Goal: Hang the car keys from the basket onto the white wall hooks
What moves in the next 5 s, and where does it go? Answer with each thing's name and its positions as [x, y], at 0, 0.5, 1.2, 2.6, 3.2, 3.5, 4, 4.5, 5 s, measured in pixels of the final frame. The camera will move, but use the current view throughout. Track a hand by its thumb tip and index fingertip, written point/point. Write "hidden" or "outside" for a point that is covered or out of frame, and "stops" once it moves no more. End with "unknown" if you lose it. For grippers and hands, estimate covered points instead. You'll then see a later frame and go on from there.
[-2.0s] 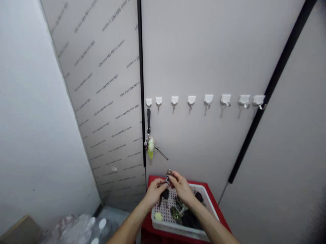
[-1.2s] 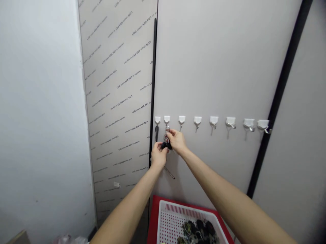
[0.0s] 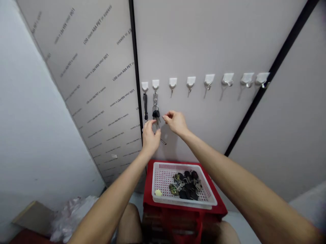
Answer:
key ring with a green wheel charm: [174, 188] [174, 188] [176, 186] [175, 172] [173, 151] [172, 128] [174, 104] [173, 105] [172, 101]
left hand: [159, 130]/[158, 121] [176, 188]/[177, 183] [173, 177]/[174, 176] [179, 178]/[182, 173] [173, 150]/[174, 147] [172, 126]/[173, 124] [172, 100]/[172, 100] [171, 103]/[170, 101] [169, 101]/[172, 93]
right hand: [164, 116]/[164, 119] [183, 180]/[180, 180] [180, 182]/[178, 179] [178, 164]/[177, 169] [175, 139]/[174, 142] [175, 115]/[174, 117] [176, 88]/[173, 91] [176, 94]/[172, 93] [174, 100]/[169, 95]

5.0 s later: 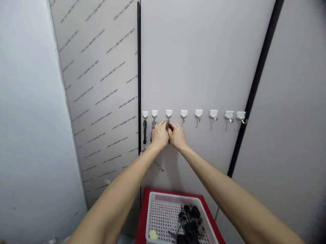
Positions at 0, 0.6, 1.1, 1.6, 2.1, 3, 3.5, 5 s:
black car key with a silver clasp: hidden hidden hidden hidden [180, 216] [174, 214] [178, 218] [175, 211]
left hand: [165, 129]/[168, 122] [168, 131]/[169, 123] [164, 140]/[167, 130] [181, 219]/[182, 210] [186, 222]/[185, 223] [178, 211]/[176, 210] [181, 220]/[182, 210] [174, 208]/[174, 206]
right hand: [170, 129]/[166, 124] [172, 129]/[168, 123] [175, 139]/[170, 132] [191, 222]/[188, 215] [192, 224]/[189, 221] [179, 215]/[175, 216] [180, 209]/[178, 211] [179, 204]/[179, 207]

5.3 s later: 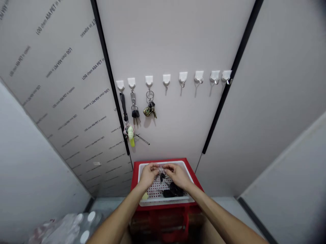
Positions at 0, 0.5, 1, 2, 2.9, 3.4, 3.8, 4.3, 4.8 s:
black car key with a silver clasp: [162, 175] [165, 151] [166, 103] [167, 102] [166, 104] stops
black car key with an oval fob: hidden [177, 173] [177, 173] [177, 173] [177, 173] [177, 173] [173, 174] [166, 171] [168, 161]
left hand: [160, 172]/[160, 168] [163, 144]/[162, 144] [165, 100]/[167, 94] [166, 99]/[169, 93] [167, 171]/[168, 163] [169, 188]/[170, 182] [167, 186]/[170, 181] [165, 180]/[165, 169] [172, 160]/[171, 156]
right hand: [164, 170]/[162, 170] [165, 142]/[165, 146] [167, 91]/[167, 94] [168, 91]/[166, 90] [178, 167]/[173, 167] [178, 172]/[175, 171] [176, 173]/[173, 173] [172, 170]/[170, 172] [171, 154]/[171, 156]

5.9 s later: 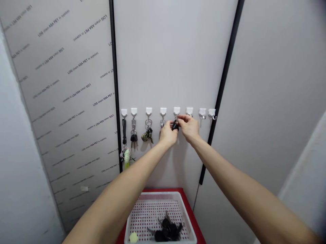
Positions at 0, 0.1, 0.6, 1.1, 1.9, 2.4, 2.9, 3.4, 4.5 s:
bunch of black car keys: hidden hidden hidden hidden [157, 209] [160, 210] [156, 211] [160, 201] [189, 139]
left hand: [176, 130]/[175, 123] [176, 130]/[175, 123] [175, 140]/[175, 130] [161, 235]/[166, 218] [154, 207]/[159, 197] [156, 212]/[161, 193] [153, 205]/[156, 191] [164, 207]/[165, 198] [190, 145]/[191, 138]
right hand: [178, 119]/[177, 117] [178, 119]/[176, 117] [180, 124]/[178, 120] [172, 237]/[165, 224] [162, 209]/[155, 197] [164, 210]/[154, 201] [166, 208]/[163, 206] [163, 198]/[163, 201] [194, 133]/[193, 134]

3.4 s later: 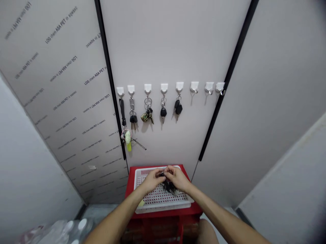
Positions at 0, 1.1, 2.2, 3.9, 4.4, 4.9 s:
bunch of black car keys: [161, 175] [192, 117] [192, 105] stops
left hand: [166, 180]/[167, 172] [194, 122]/[195, 115] [173, 155]/[174, 147] unknown
right hand: [164, 172]/[165, 175] [198, 109]/[198, 111] [193, 131]/[188, 129] [172, 185]/[171, 182] [174, 179]/[172, 179] [171, 178]/[170, 180]

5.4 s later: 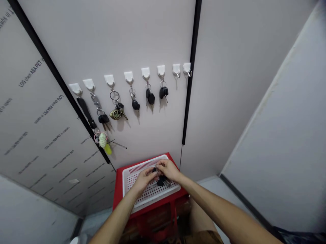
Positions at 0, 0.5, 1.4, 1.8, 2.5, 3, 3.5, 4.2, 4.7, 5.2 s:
small set of black car keys: [155, 170] [154, 170] [162, 137] [172, 106] [179, 80] [177, 86] stops
bunch of black-headed keys: [162, 182] [162, 182] [162, 182] [162, 182] [162, 182] [162, 182] [162, 182] [157, 179] [159, 179] [153, 173]
left hand: [158, 173]/[160, 170] [158, 175]/[156, 168] [161, 142]/[161, 140] [169, 112]/[170, 107] [177, 91]/[180, 83] [179, 99]/[181, 91] [158, 164]/[159, 156] [156, 186]/[158, 176] [157, 186]/[159, 175] [153, 178]/[155, 170]
right hand: [156, 166]/[157, 169] [154, 166]/[157, 169] [164, 132]/[164, 135] [174, 99]/[174, 102] [181, 72]/[179, 77] [178, 78]/[176, 84] [170, 149]/[167, 150] [161, 178]/[160, 178] [162, 169]/[158, 169] [155, 172]/[155, 172]

